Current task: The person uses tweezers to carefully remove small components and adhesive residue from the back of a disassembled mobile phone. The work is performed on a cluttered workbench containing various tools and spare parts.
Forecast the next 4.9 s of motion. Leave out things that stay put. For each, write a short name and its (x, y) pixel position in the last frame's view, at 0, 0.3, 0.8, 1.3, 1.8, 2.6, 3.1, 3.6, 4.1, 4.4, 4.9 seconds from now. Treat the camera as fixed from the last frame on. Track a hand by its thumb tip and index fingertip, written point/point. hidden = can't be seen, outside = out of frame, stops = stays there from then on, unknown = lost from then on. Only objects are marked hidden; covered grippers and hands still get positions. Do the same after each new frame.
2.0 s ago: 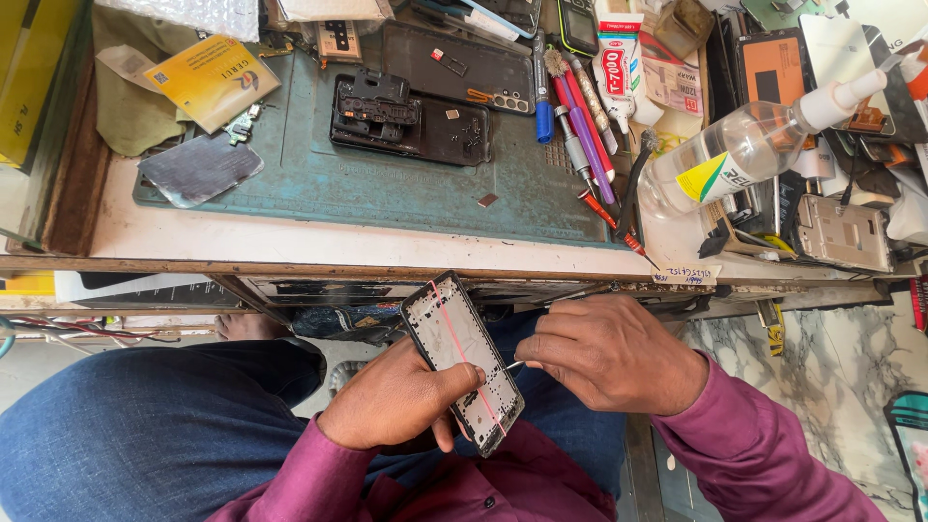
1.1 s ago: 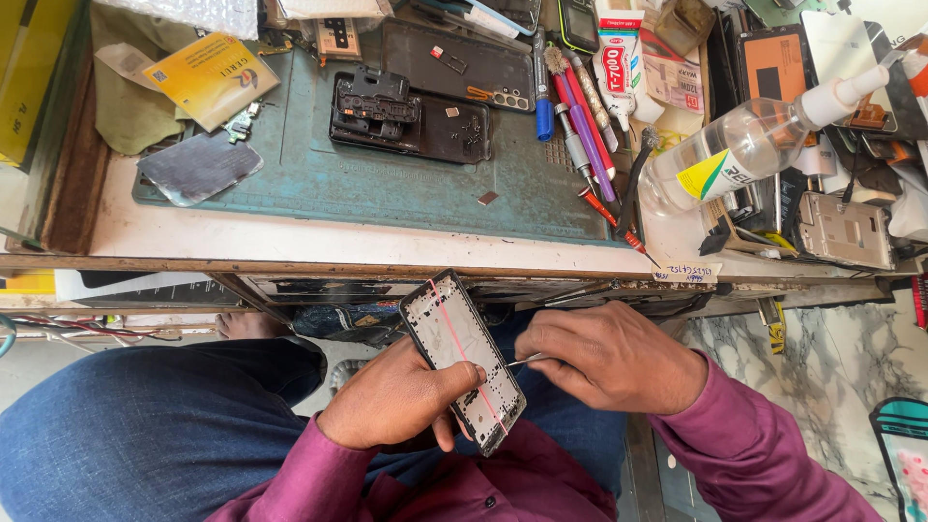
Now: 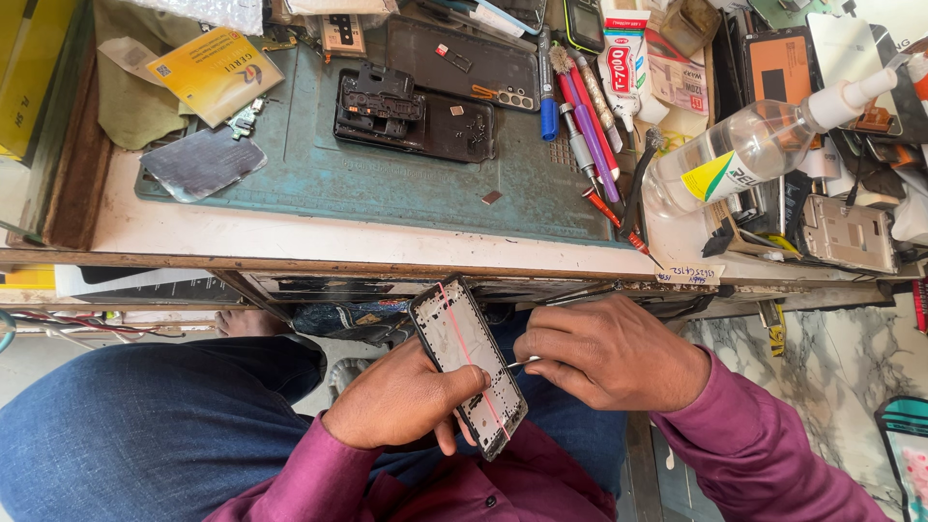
disassembled phone frame with red rubber band: (468, 367) (468, 367) (469, 368) (468, 367) (464, 366) (453, 349) (459, 338) (467, 361) (450, 347) (436, 340) (418, 331)
metal tweezers: (529, 360) (519, 359) (518, 360) (517, 359) (539, 353) (560, 359) (571, 346) (583, 334) (596, 322) (614, 323) (591, 288)
left hand: (482, 377)/(489, 392) (483, 376)/(492, 391) (482, 378)/(491, 392) (481, 379)/(490, 393) (480, 376)/(489, 390) (470, 364)/(485, 369) (485, 346)/(503, 348) (486, 405)/(496, 292) (460, 344)/(472, 293) (439, 335)/(448, 293) (419, 329)/(419, 292)
right hand: (535, 371)/(528, 352) (530, 367)/(523, 348) (530, 364)/(522, 349) (530, 367)/(528, 351) (546, 362)/(546, 351) (545, 362)/(543, 349) (550, 349)/(529, 330) (568, 340)/(546, 329) (587, 316)/(601, 235) (637, 285)/(626, 245) (526, 278)/(512, 256)

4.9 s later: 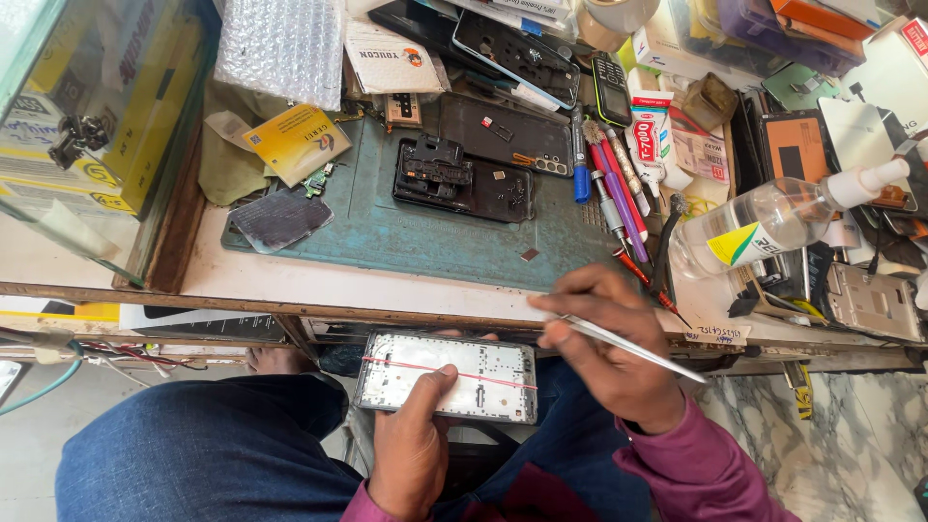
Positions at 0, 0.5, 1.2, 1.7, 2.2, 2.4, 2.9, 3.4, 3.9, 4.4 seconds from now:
disassembled phone frame with red rubber band: (447, 377) (437, 375) (427, 377) (423, 371) stops
metal tweezers: (621, 344) (562, 332) (575, 328) (571, 330) (576, 331) (572, 333) (572, 324) (563, 313) (559, 300) (565, 294)
left hand: (448, 375)/(449, 338) (442, 385)/(448, 361) (422, 373)/(417, 354) (420, 364)/(411, 344) (418, 363)/(409, 344) (417, 363)/(406, 345) (417, 364)/(405, 343) (417, 365)/(405, 344) (416, 367)/(410, 349) (415, 362)/(405, 343)
right hand: (556, 330)/(543, 309) (510, 342)/(529, 332) (516, 339)/(519, 324) (514, 339)/(518, 325) (511, 336)/(525, 326) (509, 343)/(523, 331) (507, 334)/(525, 325) (498, 333)/(514, 322) (497, 327)/(515, 315) (504, 326)/(519, 315)

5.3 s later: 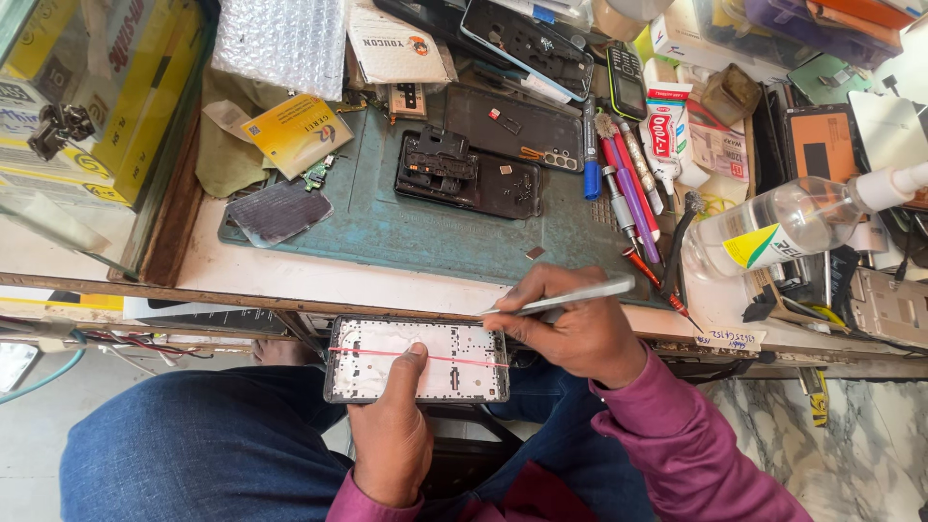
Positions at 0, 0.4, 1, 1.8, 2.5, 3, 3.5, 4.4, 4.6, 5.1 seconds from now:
metal tweezers: (557, 300) (555, 308) (544, 320) (548, 321) (516, 335) (544, 324) (546, 322) (515, 320) (493, 325) (517, 321)
right hand: (492, 323)/(511, 312) (491, 324)/(510, 312) (491, 331)/(498, 316) (491, 329)/(501, 315) (464, 337)/(473, 322) (478, 327)/(497, 320) (477, 323)/(502, 316) (455, 332)/(470, 321) (439, 337)/(449, 319) (460, 332)/(470, 317)

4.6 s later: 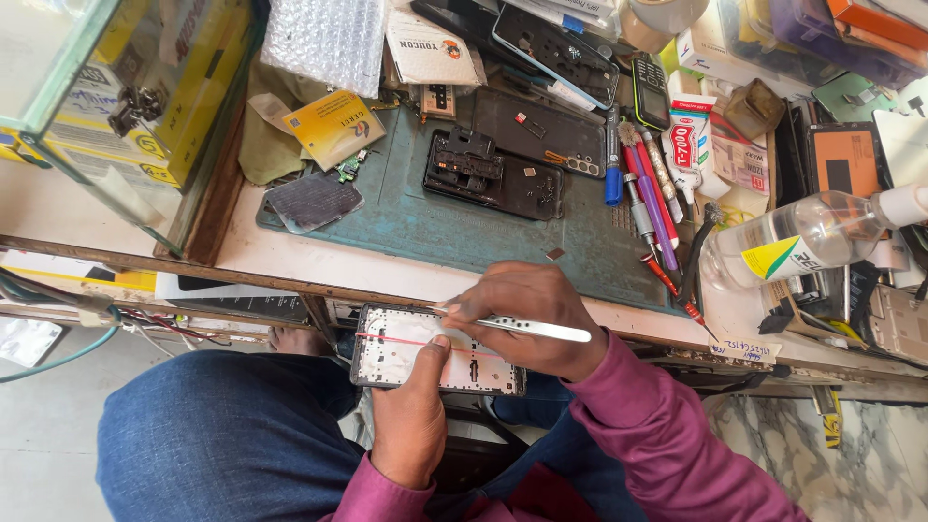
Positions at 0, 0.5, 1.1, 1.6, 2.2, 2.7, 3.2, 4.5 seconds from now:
disassembled phone frame with red rubber band: (438, 349) (439, 350) (445, 350) (452, 352) (451, 351) (455, 352) stops
metal tweezers: (509, 323) (532, 320) (507, 323) (528, 322) (496, 320) (501, 321) (469, 309) (524, 302)
left hand: (439, 342)/(433, 322) (438, 341)/(432, 320) (443, 342)/(441, 324) (450, 342)/(451, 327) (450, 343)/(446, 319) (455, 343)/(455, 322) (456, 340)/(454, 319) (456, 336)/(458, 326)
right hand: (456, 332)/(467, 315) (476, 329)/(487, 314) (456, 330)/(465, 315) (467, 330)/(479, 311) (441, 328)/(446, 314) (445, 325)/(442, 311) (426, 320)/(421, 301) (474, 324)/(482, 309)

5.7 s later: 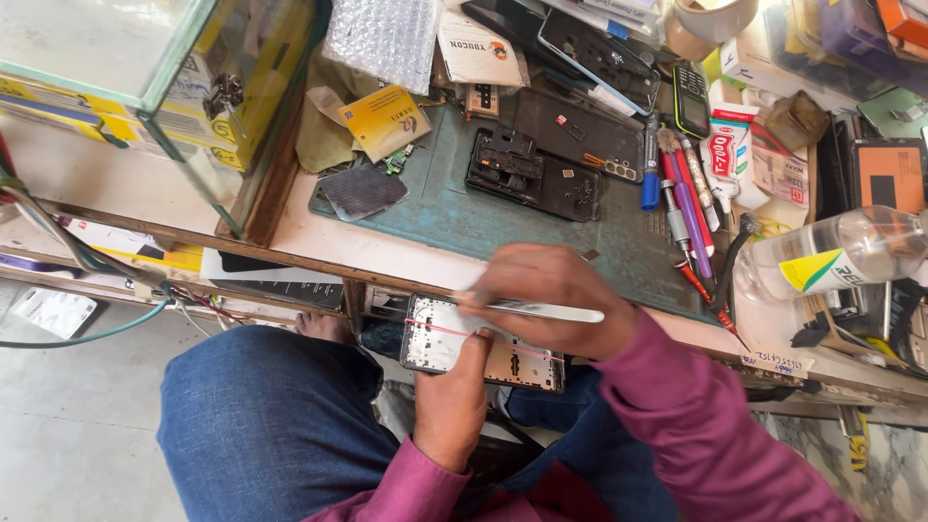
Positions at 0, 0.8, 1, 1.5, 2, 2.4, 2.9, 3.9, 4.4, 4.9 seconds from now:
disassembled phone frame with red rubber band: (483, 344) (472, 341) (473, 341) (496, 359) (507, 361) (511, 362) (514, 359) (511, 356) (527, 381) (540, 392)
metal tweezers: (523, 307) (601, 302) (577, 305) (604, 301) (578, 309) (576, 311) (571, 307) (575, 289) (569, 353) (577, 369)
left hand: (484, 333)/(482, 315) (473, 333)/(469, 316) (472, 334)/(472, 320) (500, 352)/(501, 335) (509, 351)/(512, 336) (512, 353)/(515, 342) (517, 352)/(523, 349) (514, 350)/(517, 341) (541, 376)/(544, 374) (554, 378)/(539, 357)
right hand: (473, 318)/(471, 299) (542, 314)/(544, 297) (522, 321)/(528, 302) (549, 307)/(546, 292) (518, 317)/(524, 300) (519, 319)/(522, 303) (508, 319)/(519, 309) (514, 309)/(522, 298) (527, 346)/(531, 323) (542, 352)/(549, 331)

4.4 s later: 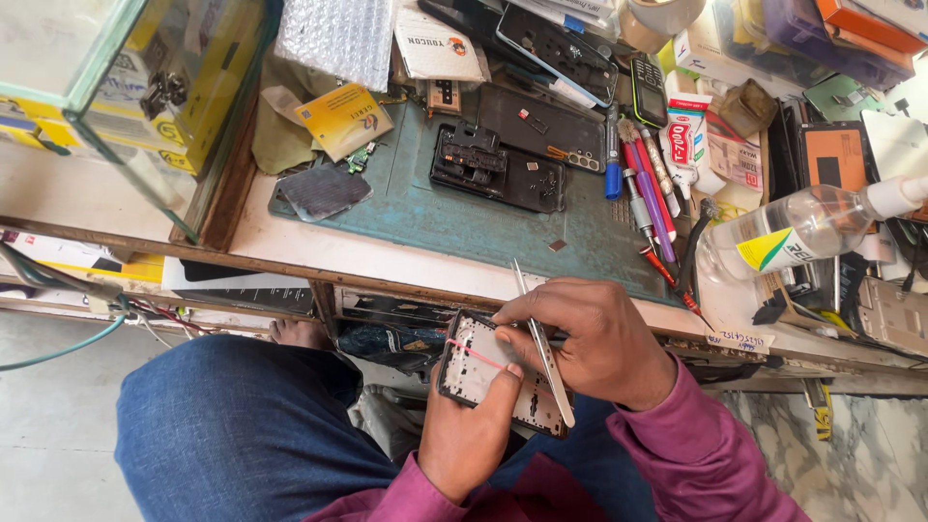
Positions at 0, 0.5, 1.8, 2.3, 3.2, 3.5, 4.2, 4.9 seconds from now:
disassembled phone frame with red rubber band: (505, 374) (516, 384) (519, 396) (496, 396) (484, 399) (483, 399) (476, 394) (474, 397)
metal tweezers: (542, 344) (551, 359) (597, 351) (582, 324) (571, 320) (563, 318) (564, 316) (555, 324)
left hand: (518, 369)/(521, 367) (530, 369)/(514, 350) (516, 356)/(527, 352) (485, 339)/(505, 344) (474, 336)/(495, 335) (474, 336)/(492, 334) (470, 331)/(487, 332) (470, 333)/(485, 329)
right hand: (501, 339)/(504, 316) (516, 344)/(522, 323) (551, 344)/(551, 322) (541, 328)/(537, 305) (524, 324)/(535, 319) (519, 326)/(536, 321) (515, 320)/(529, 313) (506, 333)/(518, 320)

